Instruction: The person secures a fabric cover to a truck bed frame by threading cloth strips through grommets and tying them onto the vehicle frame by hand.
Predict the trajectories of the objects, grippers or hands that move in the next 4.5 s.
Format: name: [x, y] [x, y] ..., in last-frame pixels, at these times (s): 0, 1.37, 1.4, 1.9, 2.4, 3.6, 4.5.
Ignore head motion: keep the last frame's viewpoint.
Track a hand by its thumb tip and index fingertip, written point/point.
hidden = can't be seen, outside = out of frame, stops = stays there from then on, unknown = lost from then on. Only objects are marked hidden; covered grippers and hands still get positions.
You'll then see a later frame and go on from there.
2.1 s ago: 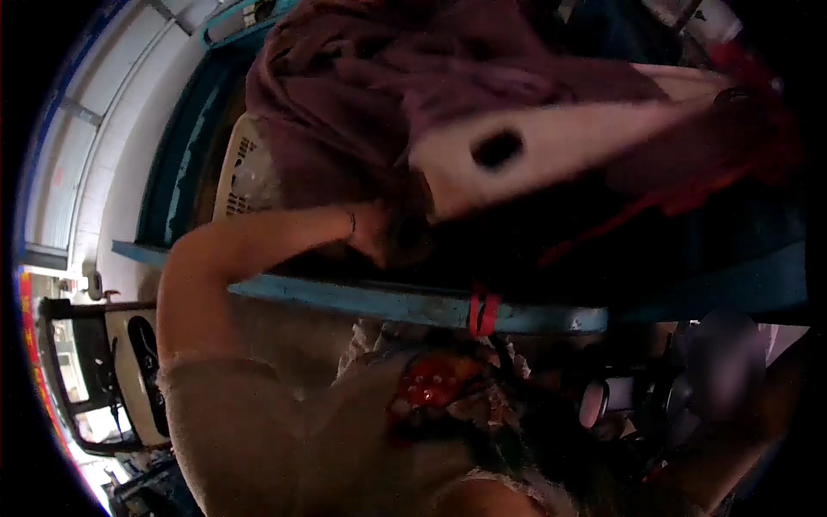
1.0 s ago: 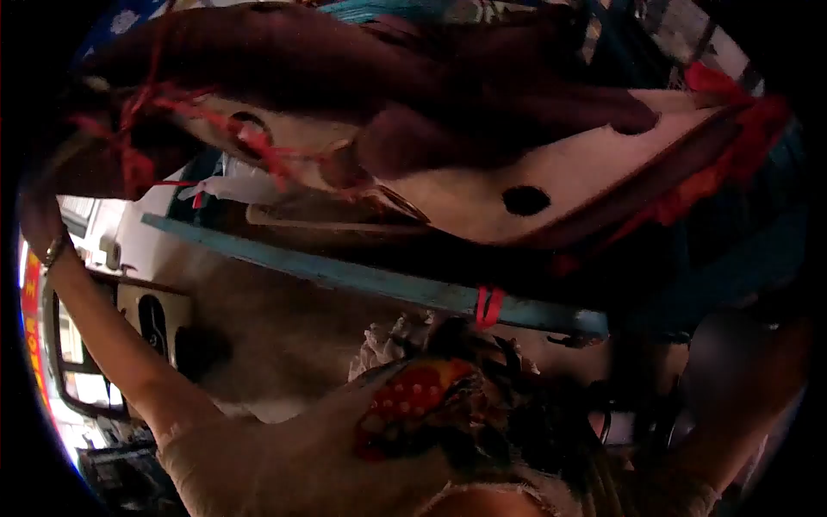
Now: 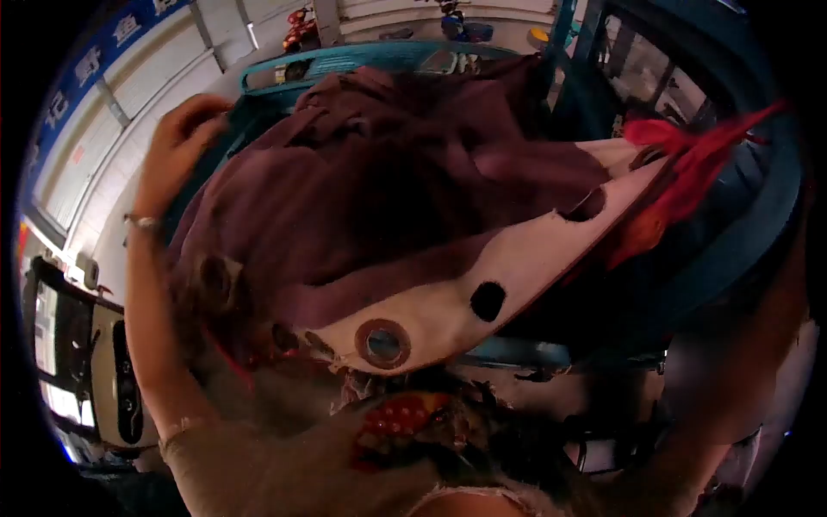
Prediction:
maroon fabric cover with grommets: [388, 207] [519, 118] [522, 117] [485, 137] [318, 153] [308, 245] [342, 219]
red cloth tie strip: [691, 155] [652, 43] [651, 40] [621, 49] [593, 54] hidden hidden
left hand: [216, 124]/[228, 108] outside outside [629, 9]/outside [585, 24]/[609, 9] [277, 342]/[274, 312] [300, 356]/[313, 341]

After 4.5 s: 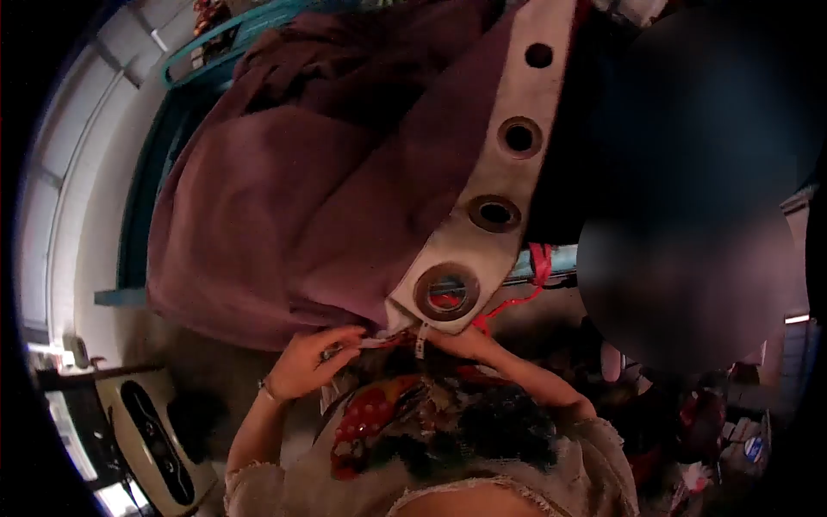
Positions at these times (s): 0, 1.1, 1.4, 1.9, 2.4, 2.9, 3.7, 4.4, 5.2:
maroon fabric cover with grommets: [342, 174] [414, 201] [407, 187] [405, 194] [416, 177] [437, 165] [532, 116] [523, 110] [428, 103]
left hand: [352, 354]/[360, 330] [390, 296]/[396, 269] [380, 265]/[384, 256] [299, 194]/[304, 179] [497, 276]/[513, 250] [547, 290]/[560, 276] [511, 279]/[516, 273] [487, 231]/[484, 233] [506, 242]/[502, 231]
right hand: [418, 336]/[412, 318] [677, 206]/[659, 182] [608, 204]/[588, 180] [599, 229]/[594, 211] [568, 294]/[553, 261] [607, 298]/[596, 275] [612, 293]/[600, 280] [571, 319]/[565, 312] [624, 125]/[623, 99]

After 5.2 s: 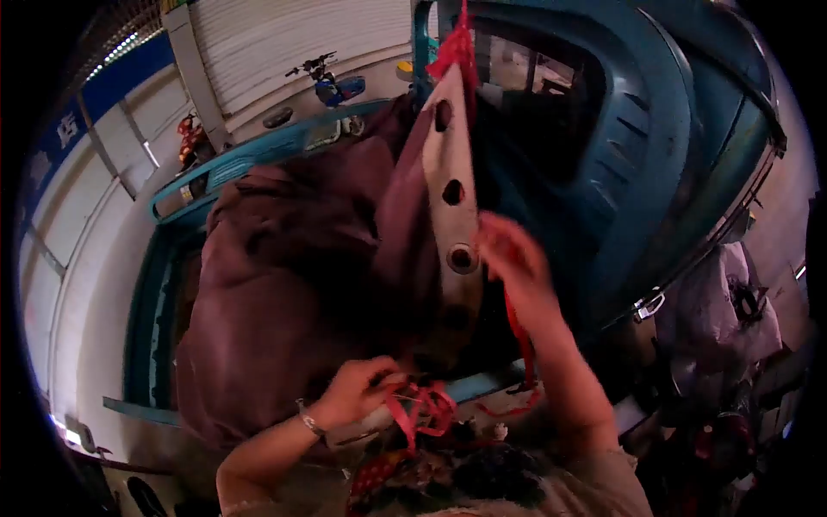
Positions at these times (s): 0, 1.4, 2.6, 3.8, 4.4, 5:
maroon fabric cover with grommets: [317, 284] [257, 277] [251, 249] [230, 260] [253, 263] [266, 252]
red cloth tie strip: [456, 52] [456, 52] [456, 52] [456, 52] [455, 38] [491, 29]
left hand: [401, 384]/[398, 375] [367, 231]/[371, 216] [357, 224]/[351, 223] [295, 301]/[277, 301] [247, 239]/[261, 226] [280, 216]/[285, 207]
right hand: [485, 251]/[487, 220] [415, 110]/[408, 112] [417, 108]/[408, 106] [366, 161]/[375, 169] [446, 12]/[443, 18] [496, 3]/[494, 4]

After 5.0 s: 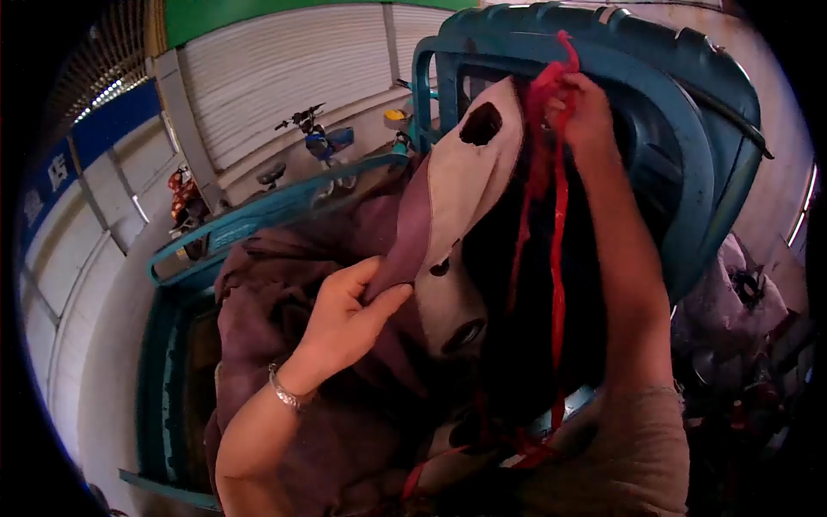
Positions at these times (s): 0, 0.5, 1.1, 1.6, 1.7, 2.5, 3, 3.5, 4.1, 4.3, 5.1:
maroon fabric cover with grommets: [375, 330] [385, 359] [367, 391] [398, 368] [411, 366] [451, 387] [471, 389] [484, 386] [492, 370] [495, 363] [505, 359]
red cloth tie strip: [545, 93] [648, 150] [626, 197] [693, 171] [705, 171] [647, 354] [651, 367] [653, 362] [646, 345] [649, 344] [655, 348]
left hand: [403, 291]/[404, 282] [393, 346]/[399, 332] [455, 502]/[462, 493] [511, 502]/[516, 494] [529, 492]/[532, 483] outside/[503, 514] [592, 462]/[602, 445] [596, 448]/[603, 435] [578, 433]/[583, 422] [585, 391]/[587, 376] [585, 375]/[595, 358]
right hand: [564, 74]/[561, 74] [674, 143]/[659, 130] [665, 145]/[653, 161] [721, 110]/[707, 113] [727, 110]/[716, 113] [666, 329]/[659, 324] [654, 354]/[648, 351] [644, 362]/[637, 365] [592, 372]/[586, 376] [591, 378]/[587, 379] [617, 393]/[607, 387]

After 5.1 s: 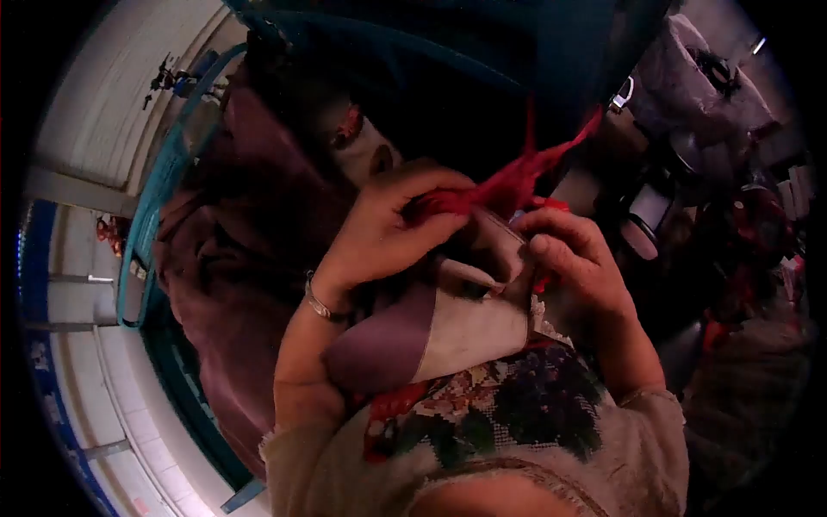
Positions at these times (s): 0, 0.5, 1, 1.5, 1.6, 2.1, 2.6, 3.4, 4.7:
maroon fabric cover with grommets: [284, 258] [298, 270] [291, 265] [286, 269] [285, 267] [288, 263] [286, 265] [285, 262] [310, 249]
red cloth tie strip: [498, 191] [510, 199] [499, 200] [524, 163] [524, 162] [495, 162] [466, 167] [458, 184] [519, 180]
left hand: [455, 223]/[466, 187] [465, 222]/[475, 202] [457, 219]/[472, 194] [469, 202]/[452, 173] [471, 204]/[459, 176] [457, 196]/[451, 184] [445, 180]/[427, 166] [446, 187]/[442, 181] [483, 211]/[493, 194]
right hand: [534, 243]/[516, 229] [522, 241]/[508, 214] [505, 200]/[493, 185] [522, 197]/[516, 169] [517, 194]/[512, 165] [488, 233]/[481, 175] [518, 189]/[513, 146] [491, 223]/[505, 178] [515, 191]/[515, 175]

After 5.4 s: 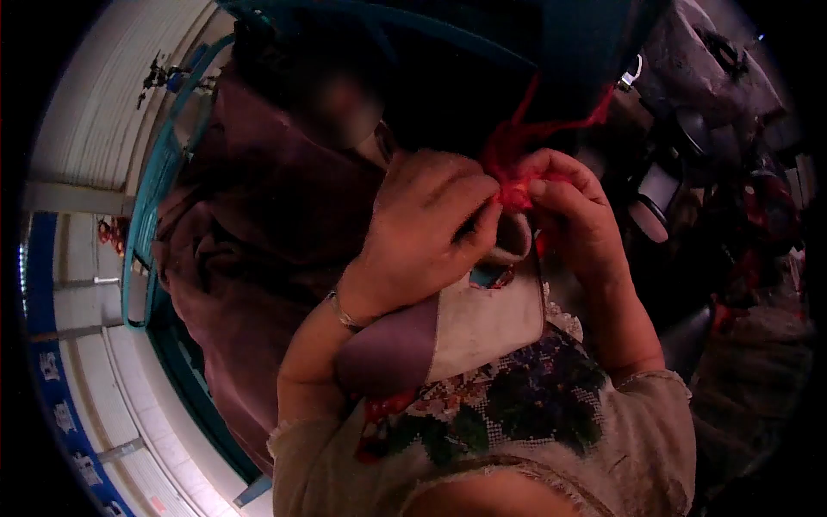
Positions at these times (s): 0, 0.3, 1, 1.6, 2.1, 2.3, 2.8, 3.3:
maroon fabric cover with grommets: [297, 252] [295, 243] [271, 248] [256, 238] [251, 256] [253, 253] [235, 237] [192, 219]
red cloth tie strip: [513, 178] [513, 184] [502, 206] [486, 199] [516, 190] [503, 165] [483, 97] hidden
left hand: [476, 203]/[489, 183] [476, 203]/[488, 187] [471, 216]/[478, 190] [468, 211]/[469, 194] [493, 213]/[478, 164] [487, 211]/[473, 156] [450, 120]/[446, 63] unknown
right hand: [540, 182]/[523, 171] [542, 185]/[525, 173] [515, 195]/[506, 178] [511, 191]/[503, 174] [562, 173]/[562, 154] [585, 122]/[591, 97] [556, 106]/[597, 55] unknown

